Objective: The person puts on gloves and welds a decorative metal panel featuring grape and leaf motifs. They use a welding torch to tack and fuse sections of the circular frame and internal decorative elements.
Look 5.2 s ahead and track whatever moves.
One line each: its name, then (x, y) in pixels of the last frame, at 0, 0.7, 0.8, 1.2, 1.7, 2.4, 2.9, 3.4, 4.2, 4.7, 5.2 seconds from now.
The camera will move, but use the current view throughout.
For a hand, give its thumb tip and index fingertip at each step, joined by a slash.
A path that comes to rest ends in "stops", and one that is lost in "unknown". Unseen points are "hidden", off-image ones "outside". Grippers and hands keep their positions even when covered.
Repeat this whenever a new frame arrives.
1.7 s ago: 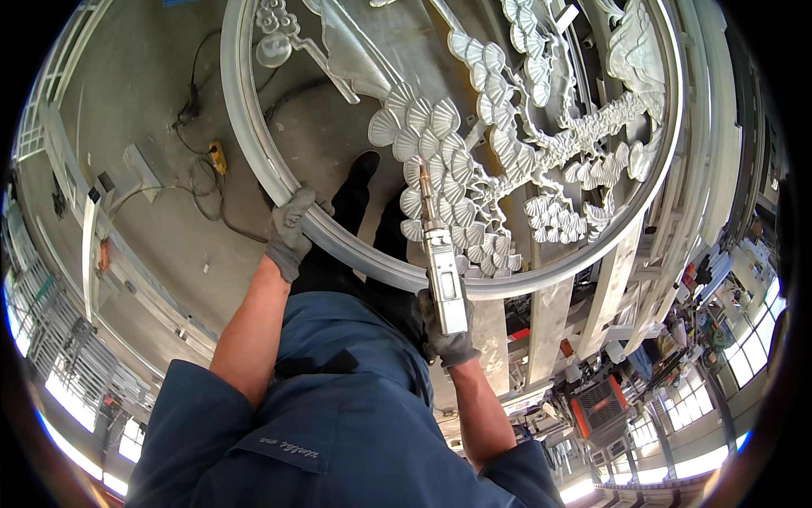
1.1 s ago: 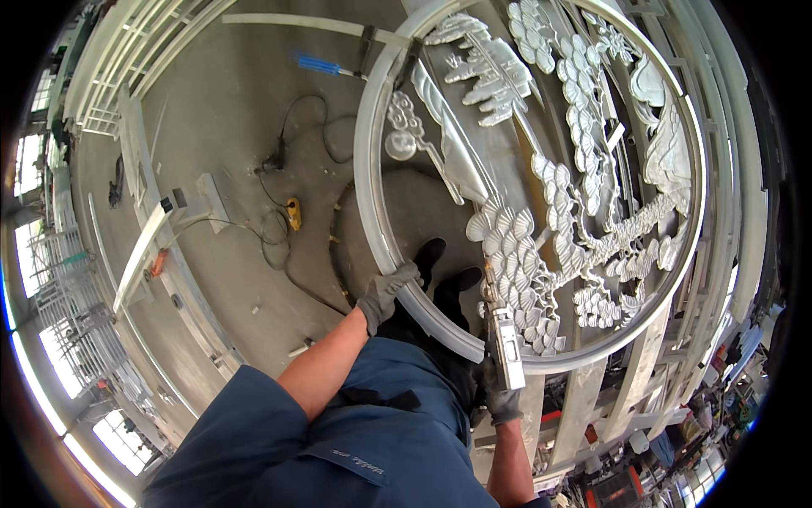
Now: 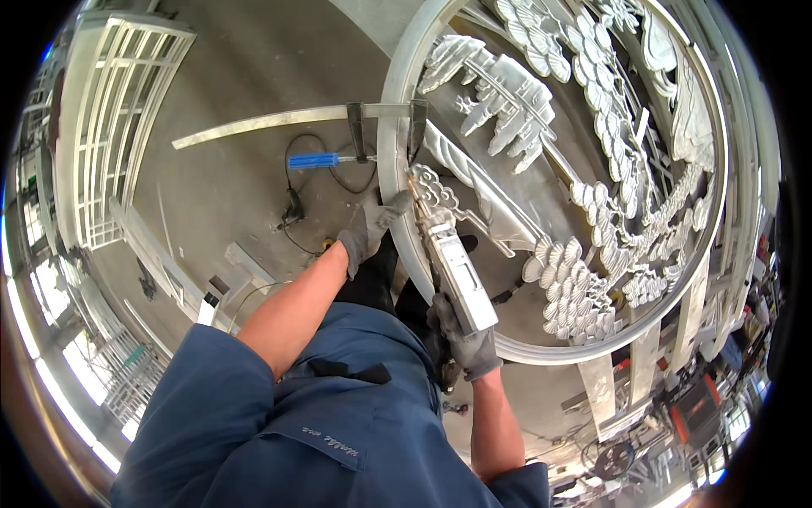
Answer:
handheld welding torch: (450, 260) (442, 245) (441, 244) (438, 242) (437, 242) (433, 245) (433, 248) (434, 252) (441, 244) stops
left hand: (401, 198)/(407, 186) (406, 198)/(410, 189) (407, 199)/(411, 190) (403, 201)/(407, 195) (410, 216)/(411, 200) (407, 219)/(410, 196) (401, 206)/(405, 190) (397, 206)/(402, 196) (401, 195)/(404, 194) (402, 204)/(405, 195) (405, 205)/(408, 197)
right hand: (439, 300)/(440, 288) (425, 277)/(426, 274) (425, 280)/(425, 275) (424, 281)/(422, 272) (424, 277)/(422, 266) (415, 281)/(420, 269) (417, 284)/(418, 273) (421, 286)/(423, 277) (423, 271)/(425, 264) stops

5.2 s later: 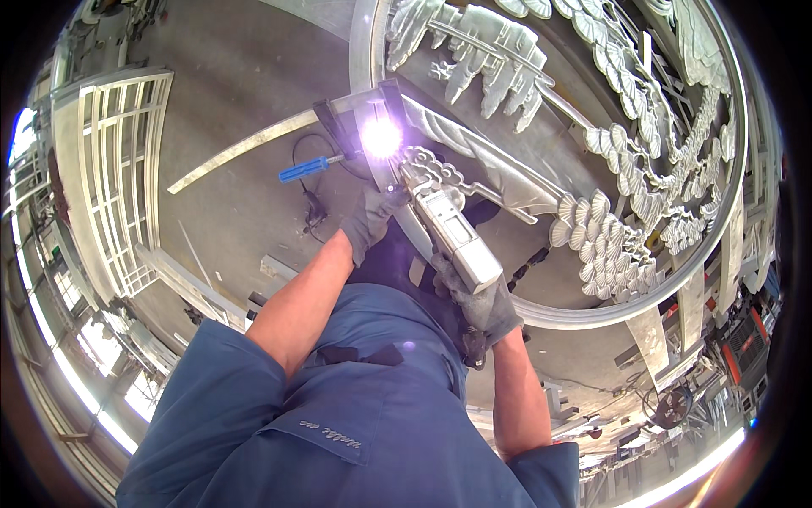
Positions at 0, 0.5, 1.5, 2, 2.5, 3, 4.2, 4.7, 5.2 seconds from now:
handheld welding torch: (450, 226) (451, 233) (456, 226) (455, 226) (437, 245) (666, 370) (744, 332) (733, 320) (736, 355)
bar clamp with blue handle: (310, 119) (310, 119) (310, 119) (310, 119) (310, 119) (310, 119) (310, 119) (310, 119) (297, 106)
left hand: (409, 191)/(411, 180) (409, 194)/(410, 177) (405, 187)/(407, 181) (407, 193)/(408, 175) (379, 157)/(388, 149) (384, 179)/(392, 177) (478, 276)/(474, 261) (386, 245)/(365, 236) (339, 84)/(319, 63)
right hand: (435, 260)/(440, 256) (437, 271)/(440, 260) (441, 261)/(439, 251) (441, 263)/(441, 251) (449, 297)/(467, 261) (579, 350)/(580, 331) (702, 298)/(693, 282) (688, 286)/(680, 279) (645, 340)/(639, 338)

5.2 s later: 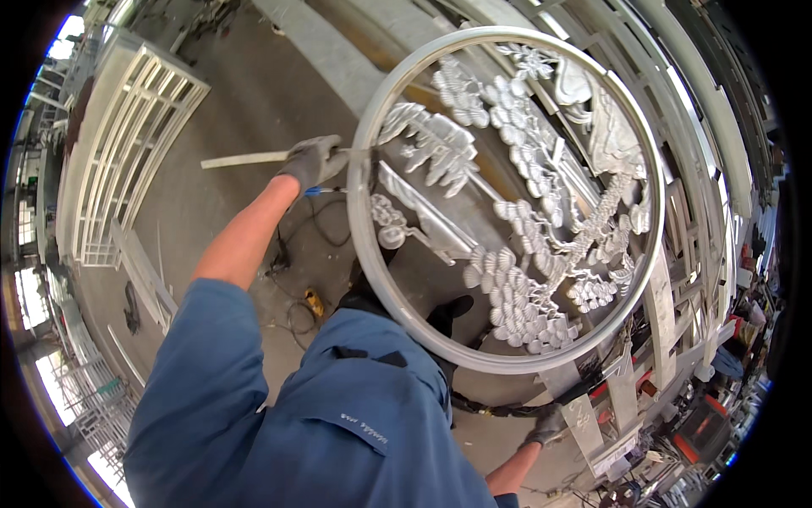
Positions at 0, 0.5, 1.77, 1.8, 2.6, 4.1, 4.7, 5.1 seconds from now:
bar clamp with blue handle: (311, 156) (288, 161) (314, 171) (305, 171) (280, 177) (315, 201) (479, 349) (499, 388)
left hand: (335, 154)/(326, 137) (299, 199)/(298, 180) (341, 184)/(345, 181) (337, 181)/(342, 177) (303, 202)/(305, 193) (310, 267)/(319, 250) (441, 392)/(461, 376) (497, 392)/(491, 377)
right hand: (552, 396)/(547, 395) (490, 364)/(489, 358) (325, 174)/(332, 162) (324, 173)/(330, 163) (293, 179)/(294, 176) (326, 216)/(332, 209) (474, 384)/(481, 379) (522, 432)/(532, 431)

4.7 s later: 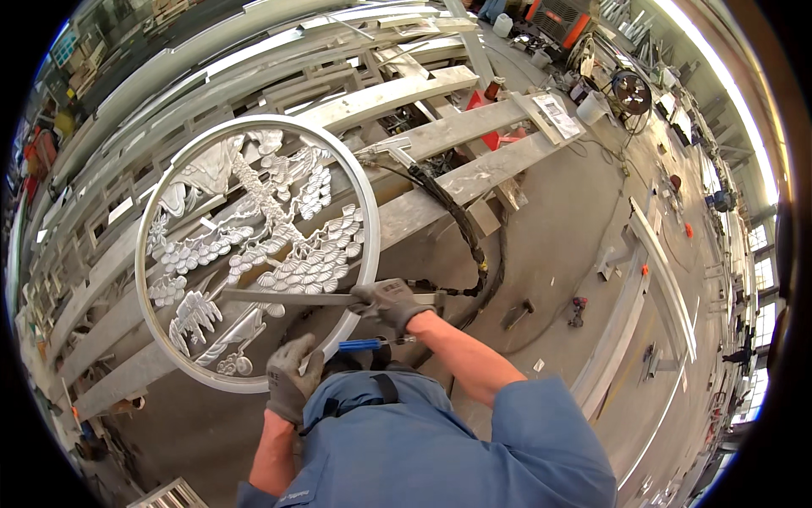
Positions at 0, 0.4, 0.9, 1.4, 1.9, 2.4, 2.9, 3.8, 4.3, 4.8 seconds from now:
round decorative metal panel: (256, 248) (256, 248) (256, 248) (256, 248) (260, 257) (266, 249) (263, 260) (264, 250) (266, 274) (274, 277)
bar clamp with blue handle: (345, 302) (390, 280) (395, 139) (474, 169) (489, 177) stops
left hand: (324, 355)/(311, 336) (364, 294)/(358, 297) (409, 184)/(414, 186) (341, 282)/(338, 284) (326, 380)/(339, 380) (331, 352)/(343, 342) (339, 367)/(348, 361) (305, 394)/(311, 389) (215, 393)/(229, 397) (248, 396)/(259, 385)
right hand: (360, 315)/(360, 306) (408, 267)/(407, 255) (412, 248)/(414, 246) (498, 228)/(496, 226) (494, 211)/(497, 209) (405, 159)/(410, 161) (326, 148)/(336, 152) (344, 134)/(348, 139) (394, 236)/(390, 234) (395, 254)/(389, 259)

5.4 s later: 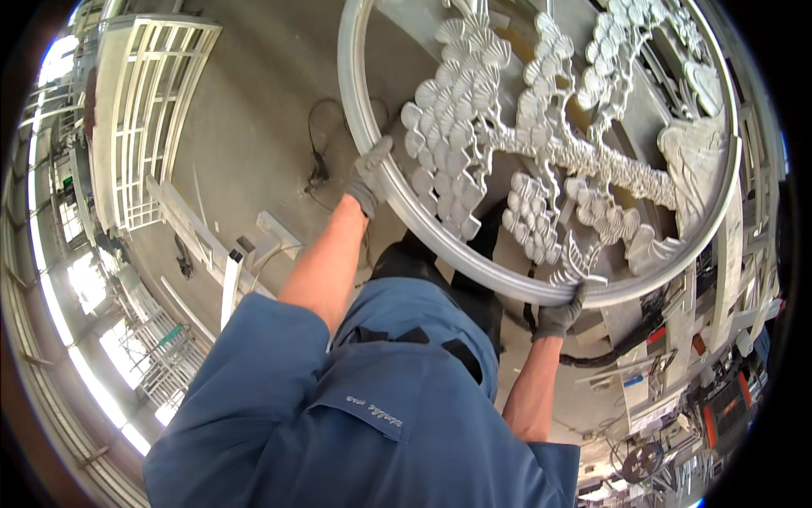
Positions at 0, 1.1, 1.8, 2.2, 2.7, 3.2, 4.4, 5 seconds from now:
round decorative metal panel: (546, 121) (510, 145) stops
bar clamp with blue handle: (628, 373) (628, 373) (647, 374) (647, 376) (261, 129) (307, 174) (347, 179) (355, 170)
left hand: (388, 138)/(394, 150) (370, 174)/(384, 161) (382, 198)/(390, 202) (414, 146)/(430, 154) (222, 66)/(284, 54) (320, 165)/(331, 163) (359, 179)/(359, 179) (359, 178)/(356, 176)
right hand: (586, 280)/(577, 268) (593, 364)/(590, 364) (621, 378)/(614, 372) (585, 361)/(598, 349) (276, 251)/(284, 249) (278, 254)/(285, 241) (293, 233)/(296, 223) (338, 202)/(351, 206)

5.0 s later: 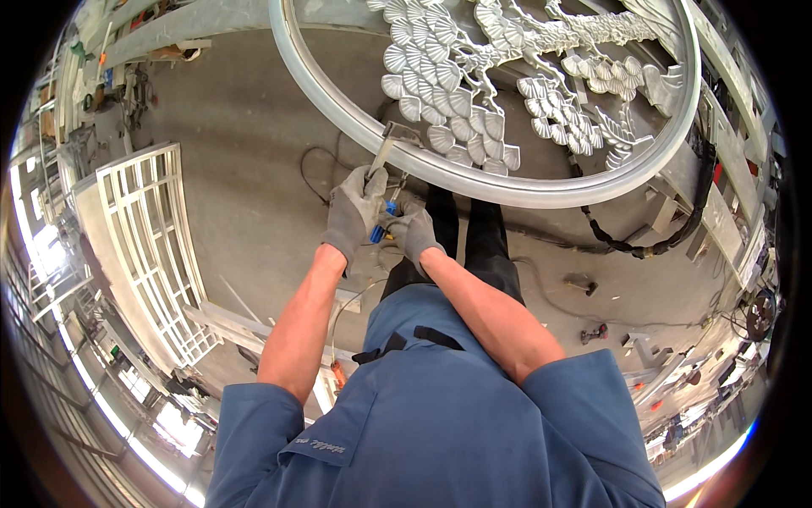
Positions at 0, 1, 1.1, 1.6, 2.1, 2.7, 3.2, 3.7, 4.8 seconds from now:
round decorative metal panel: (495, 44) (495, 44) (495, 44) (495, 44) (495, 44) (495, 44) (495, 44) (495, 44) (521, 43)
bar clamp with blue handle: (376, 171) (364, 170) (363, 168) (361, 166) (356, 166) (352, 161) (352, 160) (351, 155) (344, 183)
left hand: (385, 170)/(381, 174) (374, 168)/(377, 171) (374, 168)/(377, 170) (372, 164)/(376, 172) (373, 155)/(368, 175) (371, 144)/(362, 160) (372, 143)/(364, 158) (371, 144)/(363, 158) (425, 174)/(430, 163)
right hand: (377, 215)/(391, 214) (367, 200)/(366, 202) (367, 200)/(368, 199) (371, 187)/(364, 200) (369, 197)/(364, 200) (366, 196)/(362, 203) (359, 200)/(369, 204) (364, 198)/(361, 206) (493, 196)/(506, 160)

